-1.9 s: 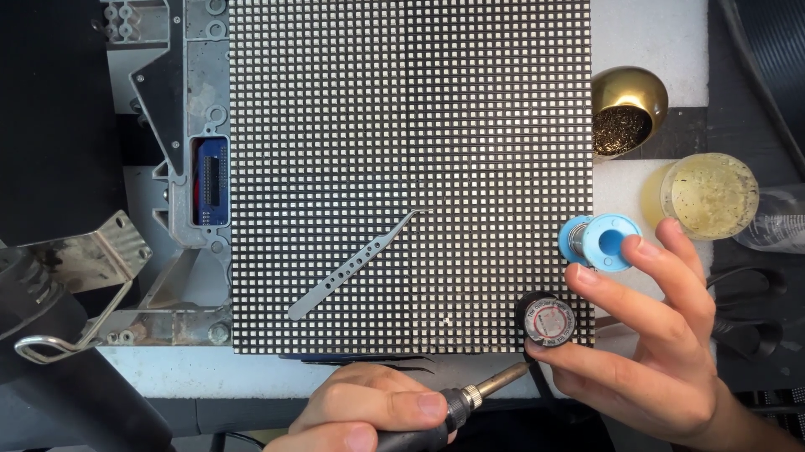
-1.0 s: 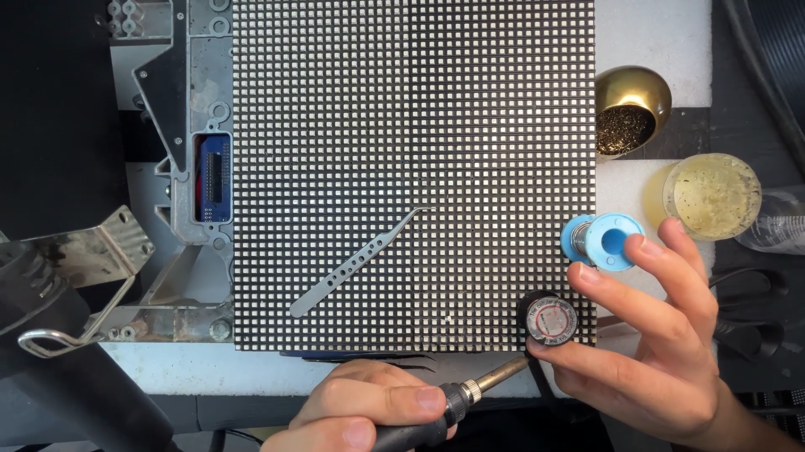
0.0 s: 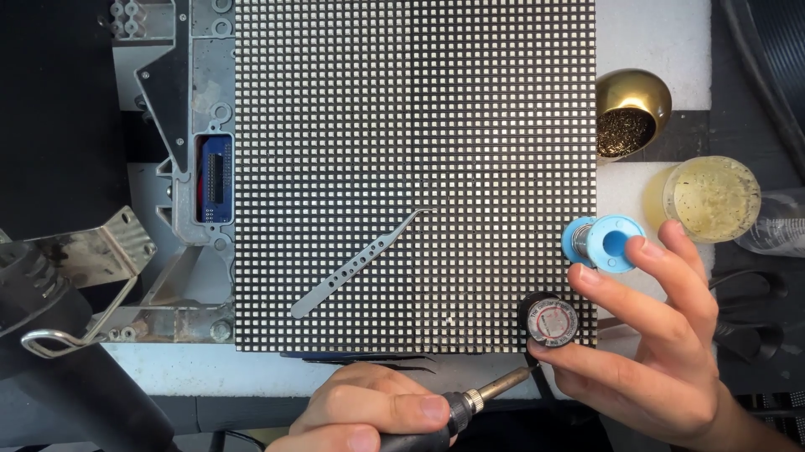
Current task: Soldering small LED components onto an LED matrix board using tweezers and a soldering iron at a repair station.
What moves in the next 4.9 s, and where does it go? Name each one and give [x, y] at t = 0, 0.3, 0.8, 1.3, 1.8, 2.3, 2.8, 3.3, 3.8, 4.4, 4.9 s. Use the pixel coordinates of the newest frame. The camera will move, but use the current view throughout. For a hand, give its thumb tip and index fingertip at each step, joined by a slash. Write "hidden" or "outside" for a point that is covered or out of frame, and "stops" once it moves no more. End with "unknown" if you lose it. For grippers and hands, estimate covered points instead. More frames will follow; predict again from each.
black-handled soldering iron: [454, 411] [453, 407] [451, 403] [452, 403] [456, 407] [448, 423] outside outside [419, 415] stops
left hand: outside/[363, 438] outside/[359, 439] outside/[359, 437] outside/[359, 436] outside/[365, 439] outside/[349, 447] outside outside outside/[328, 436] [329, 451]/[331, 435] [338, 448]/[333, 430]
right hand: [558, 354]/[538, 344] [559, 355]/[539, 342] [554, 350]/[538, 342] [558, 355]/[538, 342] [558, 357]/[539, 342] [560, 357]/[541, 349] [598, 435]/[588, 402] [587, 446]/[589, 399] [558, 421]/[583, 375] [504, 403]/[523, 341] [508, 421]/[523, 353]

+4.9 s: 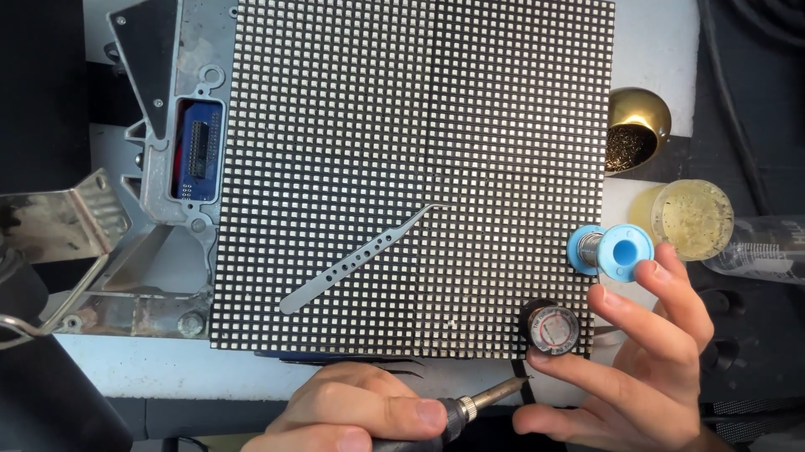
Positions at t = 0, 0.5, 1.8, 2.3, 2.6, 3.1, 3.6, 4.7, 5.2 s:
black-handled soldering iron: [448, 418] [451, 415] [481, 401] [482, 402] [482, 403] stops
left hand: outside/[348, 440] outside/[354, 445] outside/[402, 429] outside/[400, 431] outside/[396, 437] outside/[400, 439] outside/[401, 443] outside/[398, 444] outside/[394, 443]
right hand: [522, 429]/[537, 358] [524, 427]/[538, 357] [540, 401]/[545, 348] stops

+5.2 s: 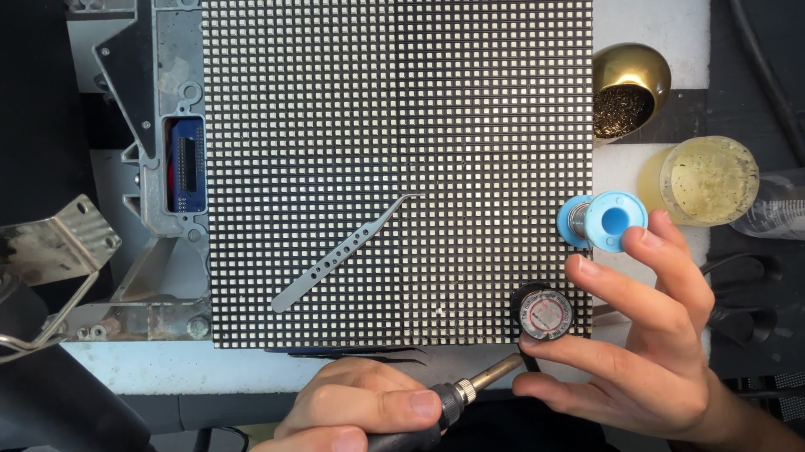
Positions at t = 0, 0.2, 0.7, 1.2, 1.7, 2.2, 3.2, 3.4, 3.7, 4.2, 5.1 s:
black-handled soldering iron: [445, 403] [446, 403] [449, 406] [438, 441] outside outside hidden hidden hidden hidden outside
brass ball tip cleaner: [629, 92] [629, 92] [629, 92] [629, 92] [629, 92] [629, 92] [761, 274] [753, 388] [753, 384] [735, 127] [662, 70]
left hand: outside/[349, 441] outside/[349, 442] outside/[355, 442] outside outside outside unknown
right hand: [522, 386]/[530, 337] [522, 386]/[530, 337] [525, 387]/[533, 339] [530, 423]/[538, 350] outside/[733, 424] unknown

